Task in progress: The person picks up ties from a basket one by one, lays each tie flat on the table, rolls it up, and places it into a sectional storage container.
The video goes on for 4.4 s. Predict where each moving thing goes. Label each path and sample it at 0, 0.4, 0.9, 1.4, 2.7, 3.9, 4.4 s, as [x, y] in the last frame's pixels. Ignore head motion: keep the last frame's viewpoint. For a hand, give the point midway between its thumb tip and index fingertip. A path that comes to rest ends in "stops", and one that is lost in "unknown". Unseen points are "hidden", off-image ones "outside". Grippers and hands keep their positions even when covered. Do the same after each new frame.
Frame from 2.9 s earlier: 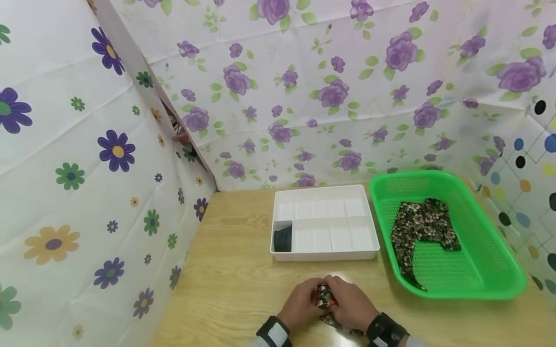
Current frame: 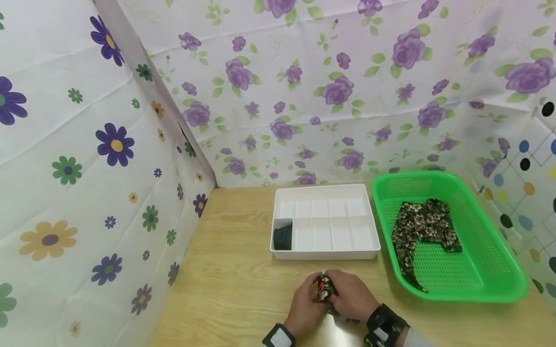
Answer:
dark tie with red and white flowers: [324, 288] [326, 287] [333, 291] [332, 289] [332, 288] [332, 281] [330, 274]
left hand: [323, 282] [321, 283] [329, 287] [330, 284] [329, 283] [328, 274] [323, 267]
right hand: [321, 284] [324, 283] [331, 284] [333, 284] [332, 281] [326, 281] [324, 267]

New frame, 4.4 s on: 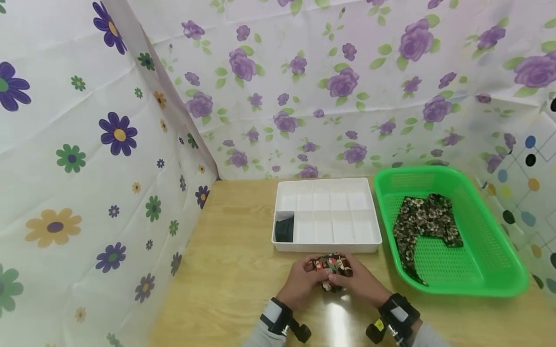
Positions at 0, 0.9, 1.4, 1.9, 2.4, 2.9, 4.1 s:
dark tie with red and white flowers: [331, 267] [308, 230] [300, 225] [299, 227] [301, 228] stops
left hand: [324, 260] [282, 227] [267, 236] [270, 234] stops
right hand: [325, 260] [306, 222] [299, 217] [297, 219] [302, 226] [295, 220] [300, 214]

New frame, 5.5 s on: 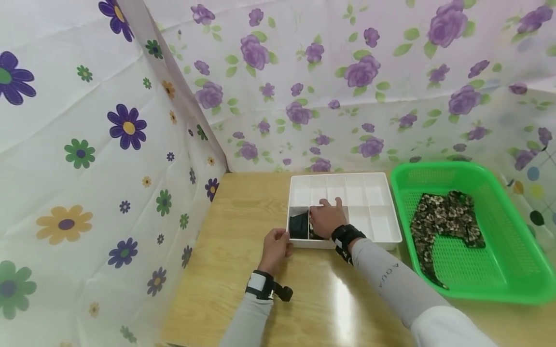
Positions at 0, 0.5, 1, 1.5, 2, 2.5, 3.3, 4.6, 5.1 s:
brown tie with cream flowers: [441, 216] [441, 216] [435, 215] [429, 217] [440, 199] [387, 209] [330, 269] [353, 309] [351, 314]
left hand: [286, 231] [287, 235] [316, 268] [338, 280] [390, 224] [369, 184] [239, 218] [219, 256] [228, 290]
right hand: [308, 216] [368, 193] [457, 219] [446, 215] [440, 176] [414, 212] [410, 289] [446, 329] [479, 341]

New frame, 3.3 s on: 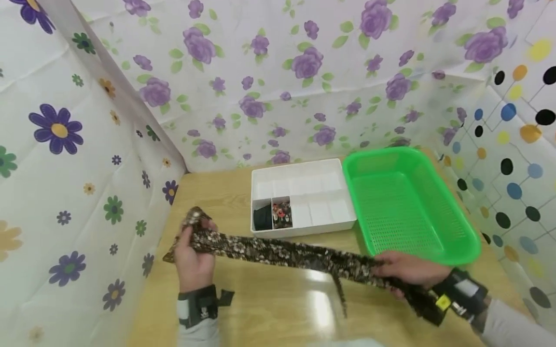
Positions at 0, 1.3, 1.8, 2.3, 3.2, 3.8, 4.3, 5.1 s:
brown tie with cream flowers: [291, 254] [317, 289] [316, 295] [315, 297] [372, 299] [341, 295] [319, 296] [320, 296]
left hand: [197, 216] [182, 258] [194, 292] [190, 282] [225, 288] [221, 296] [215, 298] [219, 301]
right hand: [363, 262] [397, 294] [425, 300] unknown

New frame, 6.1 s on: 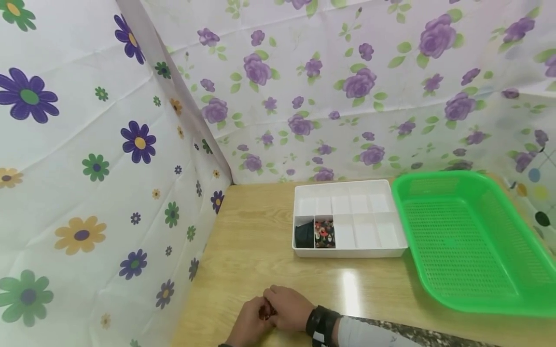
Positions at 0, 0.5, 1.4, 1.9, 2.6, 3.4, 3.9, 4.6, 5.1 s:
brown tie with cream flowers: [382, 326] [370, 325] [370, 326] [386, 326] [381, 328] [376, 328] [377, 328] [386, 330] [382, 331]
left hand: [271, 313] [271, 316] [270, 312] [283, 314] [290, 316] [283, 311] [290, 315] [295, 316] [294, 318]
right hand: [267, 308] [273, 314] [281, 316] [289, 313] [290, 316] [292, 315] [293, 316] [295, 316] [299, 320]

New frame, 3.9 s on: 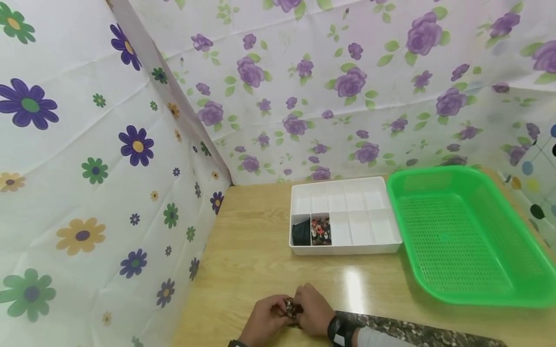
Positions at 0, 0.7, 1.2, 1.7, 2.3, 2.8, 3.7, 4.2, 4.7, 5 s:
brown tie with cream flowers: [374, 323] [382, 325] [378, 326] [373, 323] [377, 322] [392, 322] stops
left hand: [287, 311] [292, 312] [291, 315] [287, 308] [294, 309] [299, 310] stops
right hand: [291, 313] [292, 313] [296, 316] [295, 312] [298, 309] [306, 305] [308, 315] [310, 314] [313, 313] [314, 311]

